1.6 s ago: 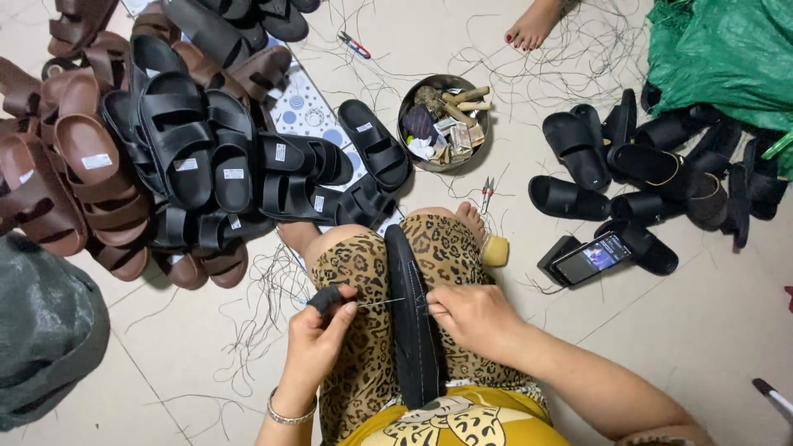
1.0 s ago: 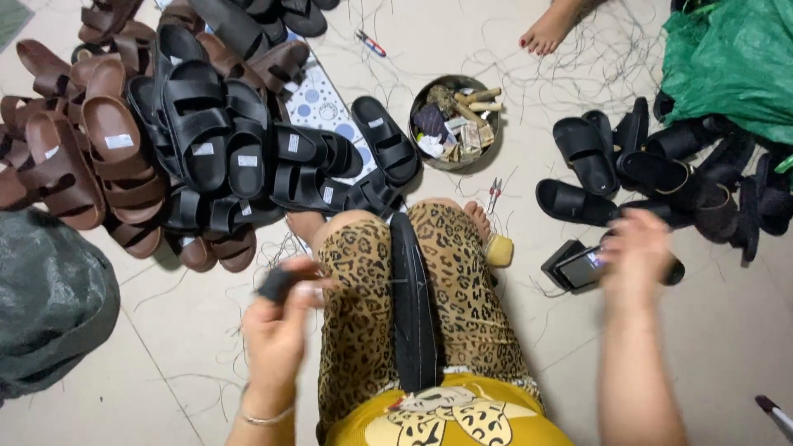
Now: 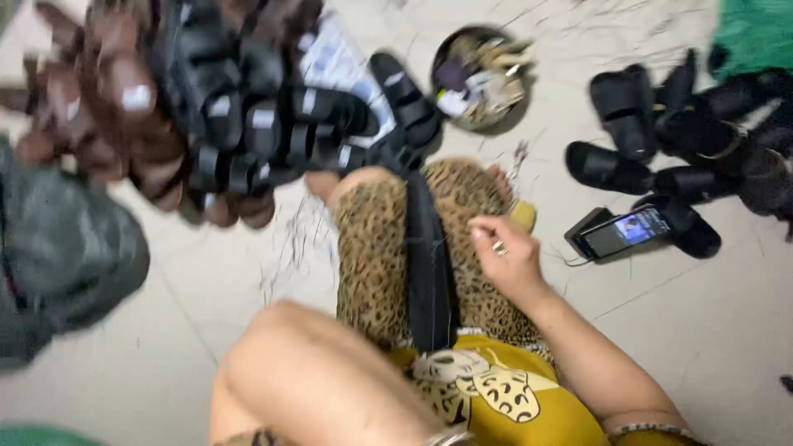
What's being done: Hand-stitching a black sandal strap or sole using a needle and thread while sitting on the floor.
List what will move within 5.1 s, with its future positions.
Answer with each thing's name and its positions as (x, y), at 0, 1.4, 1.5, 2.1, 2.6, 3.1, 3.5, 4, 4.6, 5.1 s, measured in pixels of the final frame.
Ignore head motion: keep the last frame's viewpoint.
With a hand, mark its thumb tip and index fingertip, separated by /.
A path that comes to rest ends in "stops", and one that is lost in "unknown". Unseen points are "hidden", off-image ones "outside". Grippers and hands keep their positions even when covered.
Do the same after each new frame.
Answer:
black sandal with white stitching: (429, 263) (429, 263) (429, 263) (430, 259) (429, 255) (436, 248) (423, 245) (425, 249) (423, 255) (426, 245)
stitching awl: (498, 247) (565, 175) (552, 184) (479, 240) (438, 230) (463, 236) (487, 236) (475, 240) (566, 196) (483, 252)
white stitching thread: (428, 242) (411, 242) (408, 237) (407, 243) (420, 239) (433, 236) (402, 223) (405, 230) (398, 237) (420, 246)
left hand: outside (303, 227)/(313, 218) (295, 204)/(287, 192) (424, 259)/(412, 187) (420, 256)/(405, 201) (412, 243)/(418, 228) (382, 220)/(373, 192) (380, 226)/(376, 202) (319, 225)/(312, 206) (420, 277)/(409, 286)
right hand: (474, 231)/(467, 226) (543, 182)/(554, 143) (523, 210)/(517, 188) (476, 263)/(446, 238) (432, 237)/(435, 226) (470, 237)/(464, 217) (471, 256)/(463, 261) (450, 250)/(451, 234) (558, 183)/(555, 188) (454, 251)/(450, 210)

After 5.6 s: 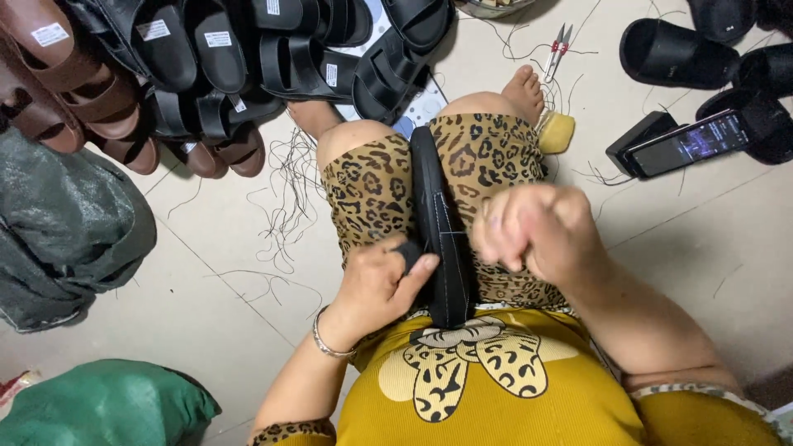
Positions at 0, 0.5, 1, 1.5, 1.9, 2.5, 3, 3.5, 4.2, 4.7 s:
stitching awl: (508, 239) (502, 227) (497, 216) (448, 218) (455, 216) (462, 213) (560, 231) (521, 221) (517, 200) (506, 214)
white stitching thread: (454, 233) (412, 227) (414, 229) (418, 228) (422, 228) (426, 227) (416, 215) stops
left hand: (431, 261)/(392, 286) (298, 216)/(278, 188) (435, 251)/(415, 153) (440, 245)/(412, 157) (381, 246)/(378, 237) (409, 243)/(407, 233) (389, 216)/(386, 196) (393, 220)/(390, 204) stops
right hand: (520, 201)/(513, 250) (546, 202)/(517, 180) (506, 239)/(459, 216) (467, 226)/(460, 207) (451, 229)/(441, 199) (468, 233)/(445, 198) (534, 248)/(510, 202) (476, 226)/(473, 223) (485, 214)/(481, 219) (476, 227)/(472, 234)

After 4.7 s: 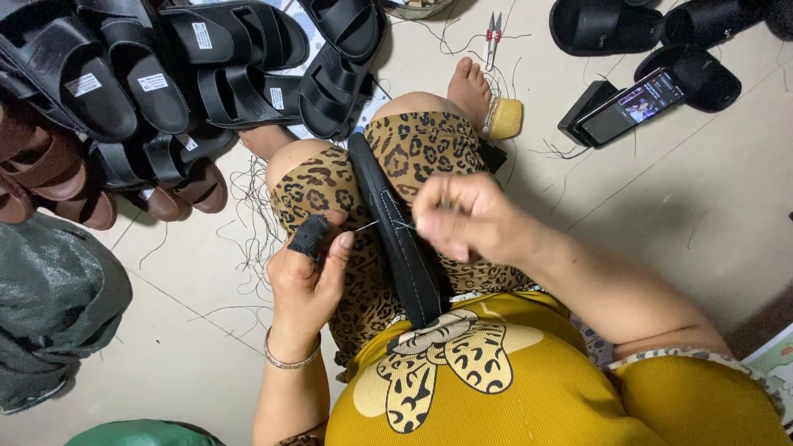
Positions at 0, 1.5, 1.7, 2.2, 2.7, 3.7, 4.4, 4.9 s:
black sandal with white stitching: (396, 230) (392, 236) (393, 236) (397, 236) (397, 235) (400, 237) (379, 249) (386, 232)
stitching awl: (451, 208) (692, 60) (466, 206) (460, 219) hidden hidden hidden (460, 223)
white stitching thread: (367, 227) (361, 228) (388, 230) (401, 227) (401, 216) hidden (379, 256) (382, 250)
left hand: (346, 235)/(342, 220) (299, 257)/(289, 234) (385, 276)/(356, 306) (402, 250)/(367, 268) (407, 290)/(371, 244) (437, 289)/(401, 260) (358, 270)/(326, 221) (403, 262)/(364, 178)
right hand: (425, 226)/(423, 233) (650, 33)/(647, 19) (433, 196)/(420, 172) (429, 213)/(421, 245) (457, 174)/(447, 185) (406, 281)/(399, 247) (492, 230)/(466, 203) (472, 240)/(425, 230)

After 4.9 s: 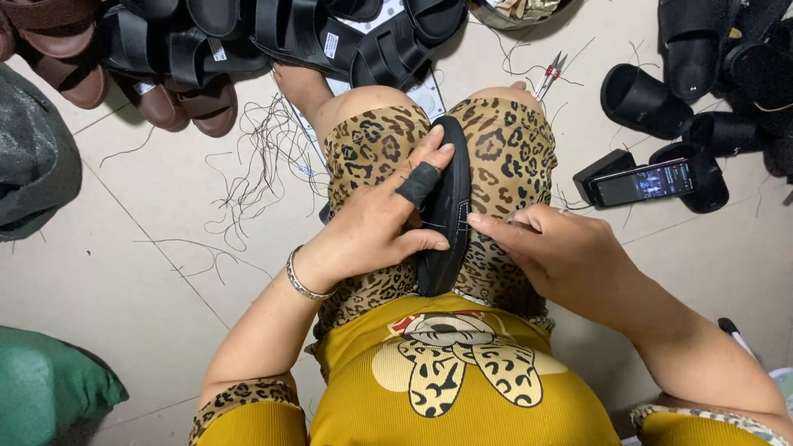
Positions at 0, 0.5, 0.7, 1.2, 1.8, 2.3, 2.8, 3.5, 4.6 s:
black sandal with white stitching: (447, 208) (443, 203) (442, 208) (460, 205) (460, 206) (454, 203) (450, 207) (452, 210) (464, 205)
stitching awl: (514, 225) (475, 216) (446, 213) (457, 214) (460, 212) (449, 211) (465, 221) (555, 249) (515, 240)
left hand: (449, 244)/(449, 145) (455, 240)/(448, 146) (452, 240)/(446, 144) (451, 238)/(449, 147) (451, 239)/(450, 149) (419, 230)/(409, 219) (438, 237)/(437, 219) (452, 244)/(445, 250) (461, 278)/(457, 280)
right hand: (518, 246)/(478, 221) (495, 235)/(486, 219) (462, 219)/(474, 213) (470, 219)/(473, 204) (471, 218)/(476, 207) (463, 218)/(471, 206) (472, 229)/(471, 199) (514, 248)/(501, 230) (484, 240)/(460, 231)

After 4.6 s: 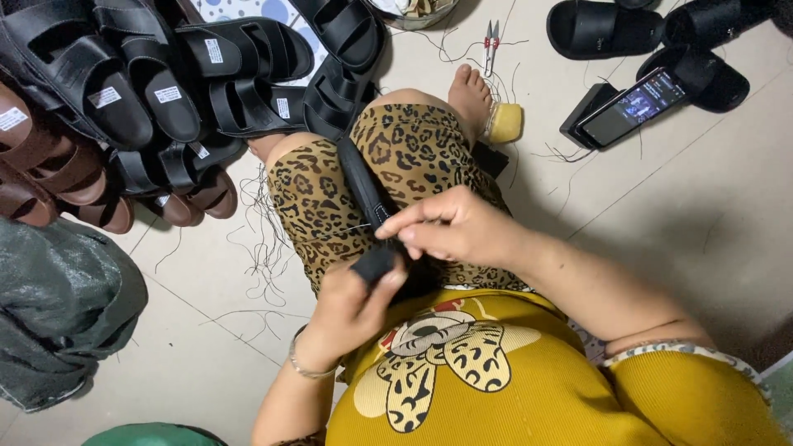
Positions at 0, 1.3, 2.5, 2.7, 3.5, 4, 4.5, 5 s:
black sandal with white stitching: (374, 208) (329, 195) (364, 209) (368, 210) (356, 215) (373, 210) (386, 214) (384, 216)
stitching awl: (434, 223) hidden (436, 201) (437, 204) (397, 210) (529, 170) (456, 202) (424, 249)
white stitching thread: (363, 227) (345, 212) (351, 221) (351, 221) (327, 224) (357, 222) (357, 220) (366, 220)
left hand: (397, 274)/(400, 275) (194, 106)/(234, 94) (384, 239)/(339, 158) (392, 233)/(343, 159) (325, 254)/(339, 245) (328, 234)/(326, 222) (211, 233)/(208, 226) (31, 293)/(64, 266)
right hand: (403, 232)/(381, 232) (414, 215)/(418, 245) (450, 226)/(398, 206) (458, 222)/(401, 205) (396, 220)/(399, 200) (542, 186)/(499, 169) (426, 215)/(425, 224) (409, 253)/(407, 258)

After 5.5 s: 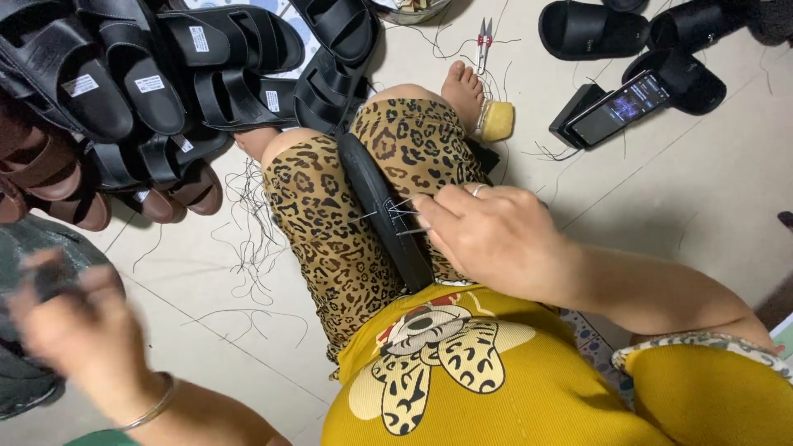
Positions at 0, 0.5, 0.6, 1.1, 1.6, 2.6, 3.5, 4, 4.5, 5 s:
black sandal with white stitching: (385, 213) (378, 211) (380, 208) (366, 206) (352, 190) (364, 203) (361, 209) (376, 201) (353, 208) (374, 207)
stitching awl: (421, 230) (501, 149) (517, 133) (444, 229) (445, 214) (445, 183) (377, 196) (393, 193) (441, 191) (453, 180)
white stitching thread: (378, 213) (371, 210) (376, 211) (376, 207) (347, 194) (358, 204) (376, 207) (386, 208) (330, 209) (369, 205)
left hand: (85, 277)/(57, 252) (347, 237)/(346, 212) (364, 242)/(345, 277) (312, 178)/(319, 174) (197, 77)/(221, 89) (388, 228)/(339, 151) (356, 210)/(337, 187) (380, 227)/(376, 207) (276, 214)/(273, 194) (361, 225)/(343, 195)
right hand: (423, 218)/(415, 202) (431, 180)/(424, 185) (501, 108)/(490, 120) (423, 235)/(407, 224) (427, 179)/(444, 200) (483, 200)/(402, 190) (382, 203)/(377, 180) (399, 190)/(402, 189) (408, 213)/(420, 227) (410, 181)/(412, 179)

